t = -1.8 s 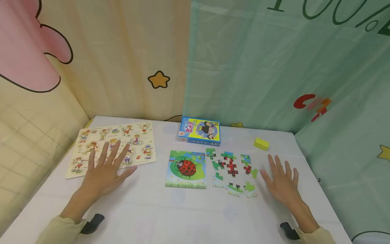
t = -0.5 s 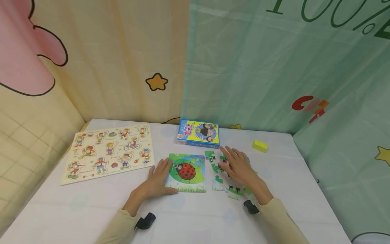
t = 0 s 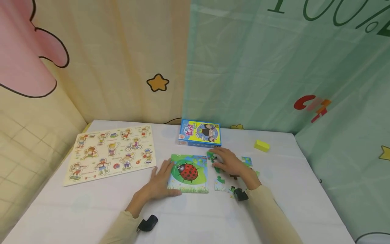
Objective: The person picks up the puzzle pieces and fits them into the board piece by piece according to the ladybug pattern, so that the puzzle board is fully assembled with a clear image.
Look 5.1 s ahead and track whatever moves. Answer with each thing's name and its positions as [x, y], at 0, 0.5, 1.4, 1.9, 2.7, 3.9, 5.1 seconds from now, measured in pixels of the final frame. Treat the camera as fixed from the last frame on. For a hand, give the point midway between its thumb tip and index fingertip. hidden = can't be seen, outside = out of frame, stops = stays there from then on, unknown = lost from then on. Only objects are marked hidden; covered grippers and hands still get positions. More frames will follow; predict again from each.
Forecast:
green corner puzzle piece: [211, 156] [213, 156] [209, 158] [203, 158] [188, 163] [180, 160] [180, 160]
right hand: [209, 158] [210, 158] [206, 160] [200, 161] [182, 165] [176, 167] [207, 156]

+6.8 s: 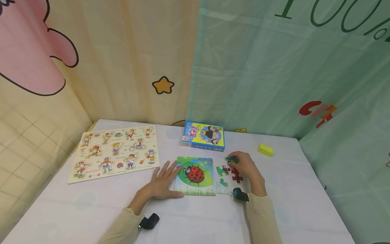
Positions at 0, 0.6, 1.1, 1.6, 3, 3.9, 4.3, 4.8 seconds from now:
blue-green edge puzzle piece: [232, 159] [221, 158] [208, 162] [199, 163] [194, 162] stops
right hand: [227, 162] [216, 160] [201, 164] [193, 167] [188, 167] [199, 160] [217, 159] [237, 161]

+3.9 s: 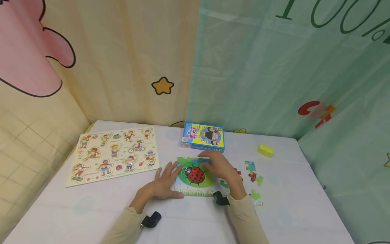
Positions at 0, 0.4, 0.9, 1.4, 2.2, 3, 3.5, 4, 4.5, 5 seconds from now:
blue corner puzzle piece: [250, 165] [250, 165] [250, 165] [250, 165] [251, 167] [250, 165] [240, 162] [230, 162] [216, 166] [210, 167]
right hand: [199, 161] [218, 160] [237, 162] [247, 166] [248, 169] [247, 167] [236, 164] [226, 164] [213, 168] [204, 171]

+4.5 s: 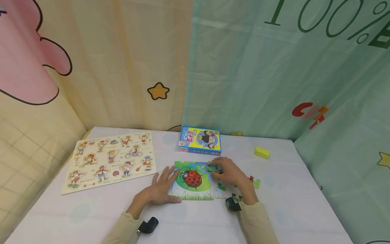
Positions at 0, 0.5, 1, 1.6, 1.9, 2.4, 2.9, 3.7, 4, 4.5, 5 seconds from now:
blue corner puzzle piece: [213, 168] [207, 170] [205, 169] [204, 169] stops
ladybug head puzzle piece: [220, 174] [220, 174] [220, 174] [220, 174] [220, 174] [220, 174] [220, 174] [221, 175] [222, 175] [215, 172] [191, 175]
right hand: [210, 171] [201, 173] [199, 174] [198, 173] [199, 172] [205, 170] [218, 175] [219, 177] [220, 177] [213, 175] [191, 179]

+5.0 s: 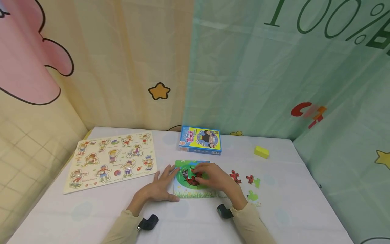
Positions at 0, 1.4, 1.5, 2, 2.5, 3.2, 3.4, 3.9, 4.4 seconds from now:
ladybug head puzzle piece: [192, 174] [184, 176] stops
red spotted puzzle piece: [235, 177] [235, 177] [235, 177] [235, 177] [235, 177] [235, 177] [235, 177] [235, 177] [227, 173]
right hand: [192, 178] [181, 181] [181, 181] [185, 180] [210, 176] [229, 175] [232, 178] [233, 181] [224, 176]

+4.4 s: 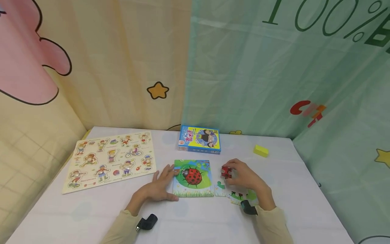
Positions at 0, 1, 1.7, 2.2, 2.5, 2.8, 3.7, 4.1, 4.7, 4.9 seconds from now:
red spotted puzzle piece: [227, 172] [194, 176] stops
red and green puzzle piece: hidden hidden hidden hidden hidden hidden [253, 179] [249, 177] [214, 170] [207, 173]
right hand: [224, 175] [190, 179] [190, 180] [193, 178] [208, 174] [230, 176] [249, 182] [244, 179] [212, 175] [205, 176]

